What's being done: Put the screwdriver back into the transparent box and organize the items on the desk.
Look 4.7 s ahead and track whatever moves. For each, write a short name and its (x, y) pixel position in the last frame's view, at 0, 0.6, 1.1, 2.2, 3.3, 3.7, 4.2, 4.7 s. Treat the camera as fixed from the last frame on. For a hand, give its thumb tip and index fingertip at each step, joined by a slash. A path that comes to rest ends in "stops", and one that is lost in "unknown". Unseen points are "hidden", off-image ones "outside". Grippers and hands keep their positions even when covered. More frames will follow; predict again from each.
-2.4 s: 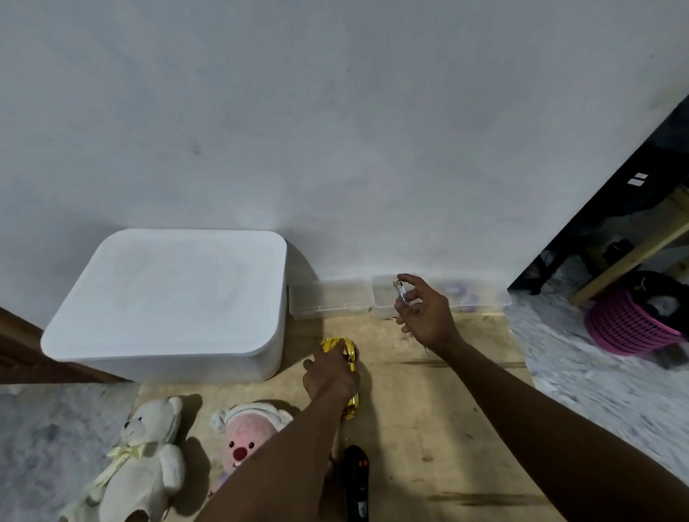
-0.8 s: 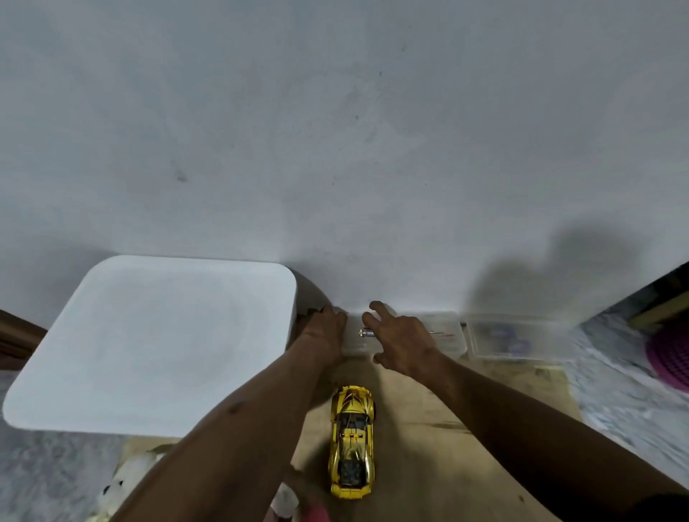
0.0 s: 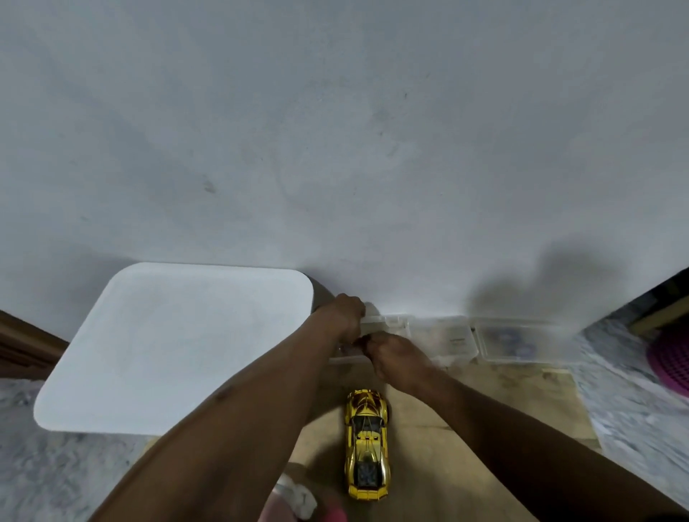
white bin lid: (183, 347) (183, 347) (183, 347) (183, 347) (197, 348) (190, 348) (188, 346) (187, 341)
left hand: (350, 335)/(360, 313) (347, 352)/(360, 325) (341, 362)/(358, 327) (281, 333)/(267, 293) (80, 331)/(97, 332) (73, 330)/(80, 334) (74, 331)/(83, 333) (69, 318)/(82, 325)
right hand: (374, 359)/(356, 344) (389, 352)/(377, 343) (391, 364)/(378, 346) (346, 338)/(362, 315) (264, 343)/(306, 339) (255, 346)/(297, 343) (253, 354)/(299, 343) (253, 345)/(298, 334)

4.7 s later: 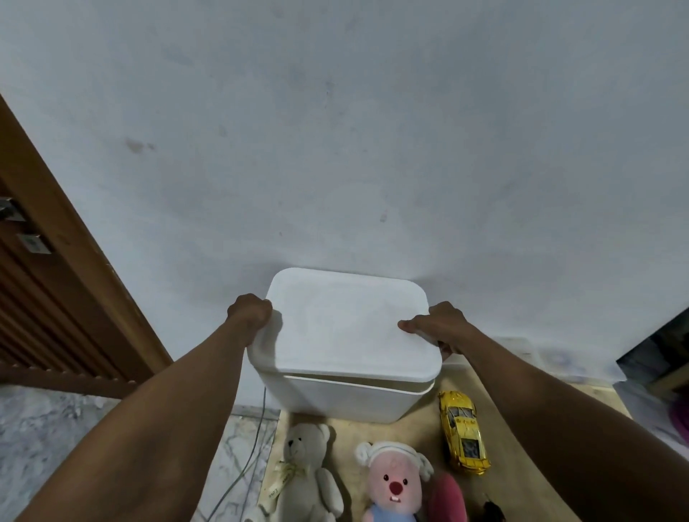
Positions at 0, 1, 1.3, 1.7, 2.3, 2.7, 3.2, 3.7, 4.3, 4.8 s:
white bin lid: (347, 324) (540, 376) (595, 425) (594, 467) (595, 456) stops
white teddy bear: (301, 479) (301, 479) (301, 479) (301, 479) (301, 479) (301, 479) (314, 488) (302, 488) (335, 315) (324, 363)
pink plush doll in blue outfit: (394, 488) (394, 488) (394, 488) (394, 488) (394, 488) (394, 488) (385, 499) (373, 482) (378, 316) (368, 360)
left hand: (263, 301)/(261, 309) (460, 343)/(436, 344) (529, 394)/(497, 390) (544, 444)/(499, 422) (507, 442)/(487, 432) (375, 454)/(363, 430) (333, 488)/(295, 429) (312, 485)/(296, 422) (341, 306)/(315, 267) (341, 318)/(322, 298)
right hand: (401, 327)/(424, 326) (605, 366)/(632, 380) (657, 415)/(688, 427) (644, 453)/(672, 470) (577, 446)/(580, 440) (412, 480)/(429, 438) (363, 494)/(391, 439) (342, 485)/(377, 418) (360, 308)/(389, 280) (373, 313)/(385, 294)

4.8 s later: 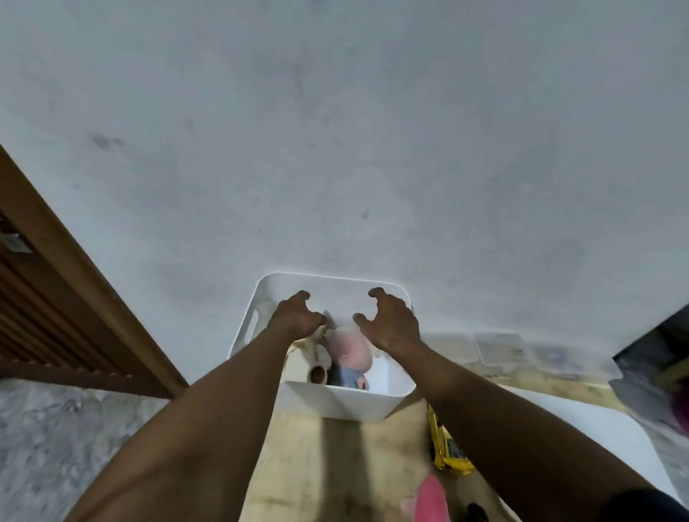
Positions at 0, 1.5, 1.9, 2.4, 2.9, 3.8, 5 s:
white bin lid: (592, 439) (592, 439) (592, 439) (592, 439) (592, 439) (579, 470) (343, 329)
pink fish toy: (430, 502) (389, 423) (309, 325) (316, 344) (316, 344) (316, 344) hidden
black remote controller: (475, 513) (471, 396) (377, 333) (338, 342) (338, 342) (338, 342) hidden
left hand: (324, 317)/(305, 295) (411, 449)/(398, 405) (323, 339)/(312, 312) (318, 323)/(302, 298) (399, 343)/(401, 331) (522, 436)/(484, 427) (243, 302)/(250, 288)
right hand: (356, 312)/(370, 292) (451, 421)/(470, 384) (362, 343)/(376, 318) (349, 320)/(362, 295) (499, 362)/(500, 348) (647, 467)/(663, 471) (420, 313)/(428, 323)

